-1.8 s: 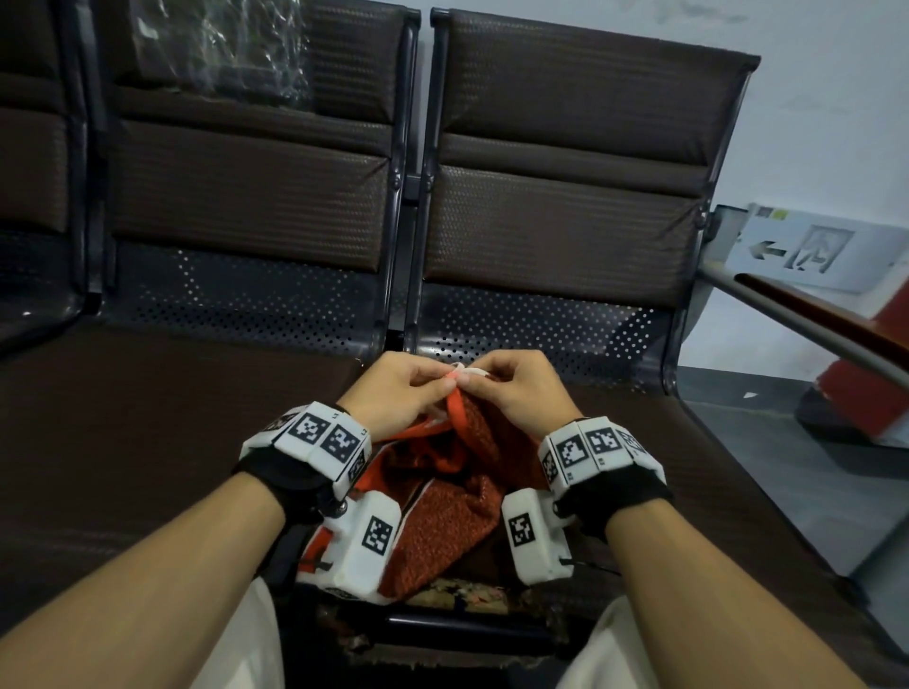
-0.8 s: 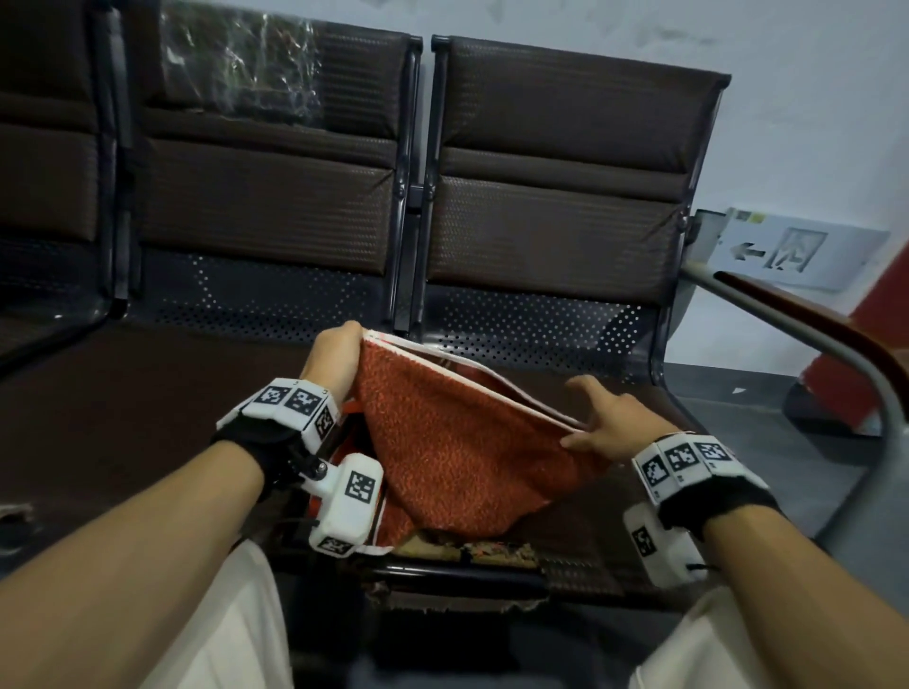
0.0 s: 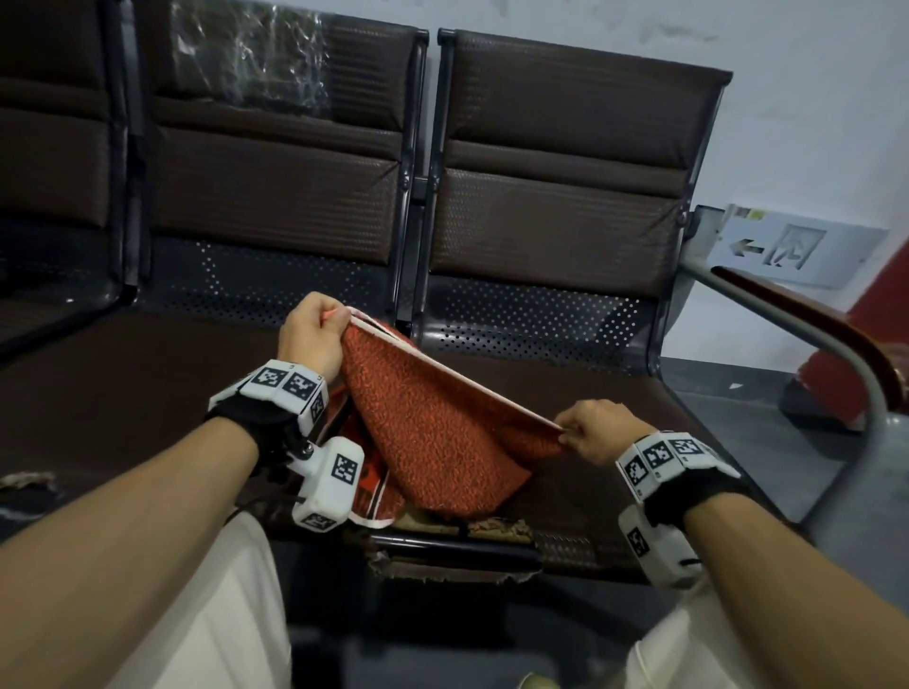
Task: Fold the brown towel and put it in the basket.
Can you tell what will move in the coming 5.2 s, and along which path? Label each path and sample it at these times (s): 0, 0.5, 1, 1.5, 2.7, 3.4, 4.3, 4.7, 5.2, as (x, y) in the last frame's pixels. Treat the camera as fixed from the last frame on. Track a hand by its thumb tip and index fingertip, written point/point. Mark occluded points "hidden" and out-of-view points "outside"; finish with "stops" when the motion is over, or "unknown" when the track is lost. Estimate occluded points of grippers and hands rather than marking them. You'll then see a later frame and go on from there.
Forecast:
rust-brown towel with white trim: (433, 433) (444, 426) (456, 419) (491, 351) (469, 422) (453, 422) (458, 432) (468, 429) (480, 444)
left hand: (340, 305)/(344, 312) (337, 296)/(340, 306) (344, 290)/(353, 303) (318, 128)/(330, 140) (351, 284)/(356, 288) (328, 279)/(337, 283) (338, 299)/(341, 300) (395, 280)/(401, 279) (455, 334)/(467, 333)
right hand: (559, 438)/(551, 444) (574, 389)/(588, 402) (605, 348)/(605, 347) (727, 187)/(719, 186) (614, 320)/(610, 320) (598, 336)/(599, 330) (601, 329)/(602, 332) (556, 309)/(544, 304) (482, 339)/(487, 340)

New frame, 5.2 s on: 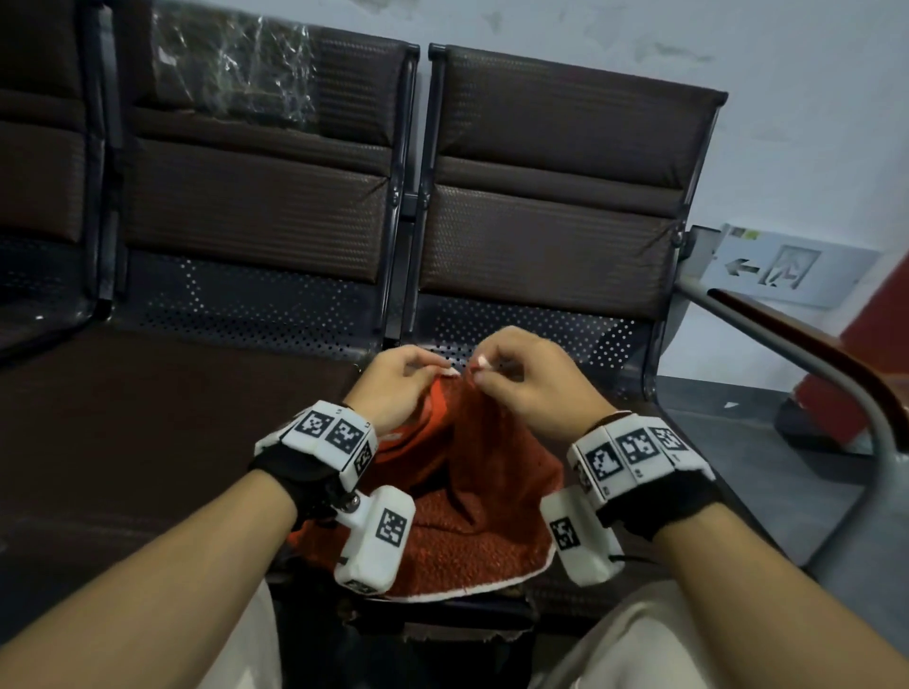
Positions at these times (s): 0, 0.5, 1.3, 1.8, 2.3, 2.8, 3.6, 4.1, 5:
rust-brown towel with white trim: (466, 490) (466, 497) (445, 496) (441, 504) (469, 408) (507, 261) (491, 521) (474, 510) (493, 504)
left hand: (441, 367)/(454, 366) (458, 378)/(476, 381) (395, 340)/(409, 366) (402, 356)/(401, 354) (388, 183)/(387, 186) (454, 203)/(462, 208) (451, 448)/(455, 442) (437, 454)/(421, 418) (445, 487)/(451, 471)
right hand: (469, 376)/(474, 378) (457, 394)/(485, 385) (478, 430)/(469, 387) (511, 354)/(522, 356) (538, 171)/(545, 170) (586, 238)/(590, 241) (525, 457)/(546, 450) (521, 474)/(535, 448) (539, 548)/(524, 492)

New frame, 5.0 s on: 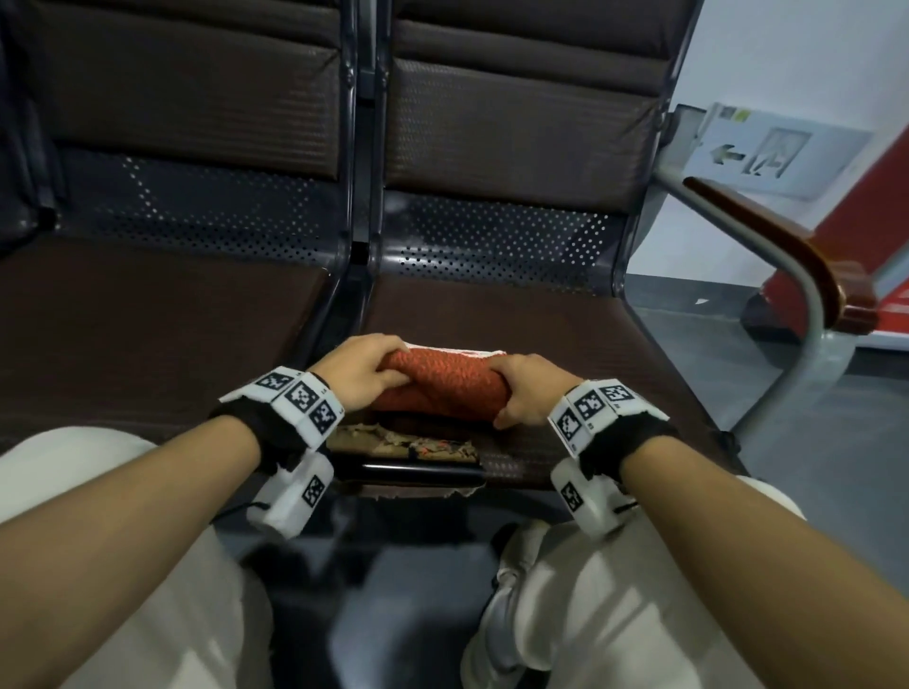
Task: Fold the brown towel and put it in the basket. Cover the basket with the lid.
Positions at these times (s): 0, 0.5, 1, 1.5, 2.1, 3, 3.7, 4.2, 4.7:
rust-brown towel with white trim: (445, 384) (449, 367) (448, 333) (576, 290) (838, 620) outside outside stops
left hand: (407, 374)/(413, 361) (411, 338)/(407, 332) (424, 318)/(402, 293) (589, 323)/(587, 265) (759, 589)/(754, 575) outside (843, 598)/(823, 602) (876, 540)/(871, 556) (826, 583)/(809, 584)
right hand: (492, 422)/(483, 377) (483, 359)/(508, 355) (472, 305)/(496, 309) (629, 249)/(657, 202) outside outside (785, 625)/(785, 630) (839, 607)/(837, 605) outside

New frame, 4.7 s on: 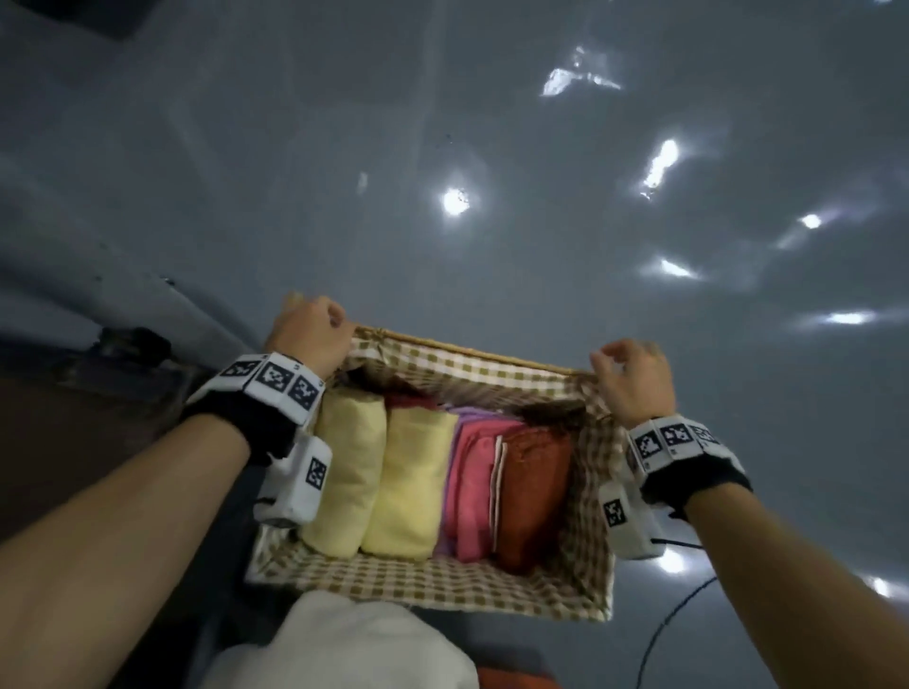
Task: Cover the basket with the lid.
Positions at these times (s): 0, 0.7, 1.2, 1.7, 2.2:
woven wicker basket lid: (472, 352) (474, 329) (510, 240) (479, 453) (452, 470)
left hand: (342, 319)/(342, 323) (351, 309)/(335, 287) (315, 247)/(311, 223) (270, 422)/(290, 402) (307, 514)/(304, 450)
right hand: (596, 356)/(605, 360) (588, 368)/(599, 360) (687, 320)/(657, 320) (701, 484)/(666, 456) (580, 542)/(611, 507)

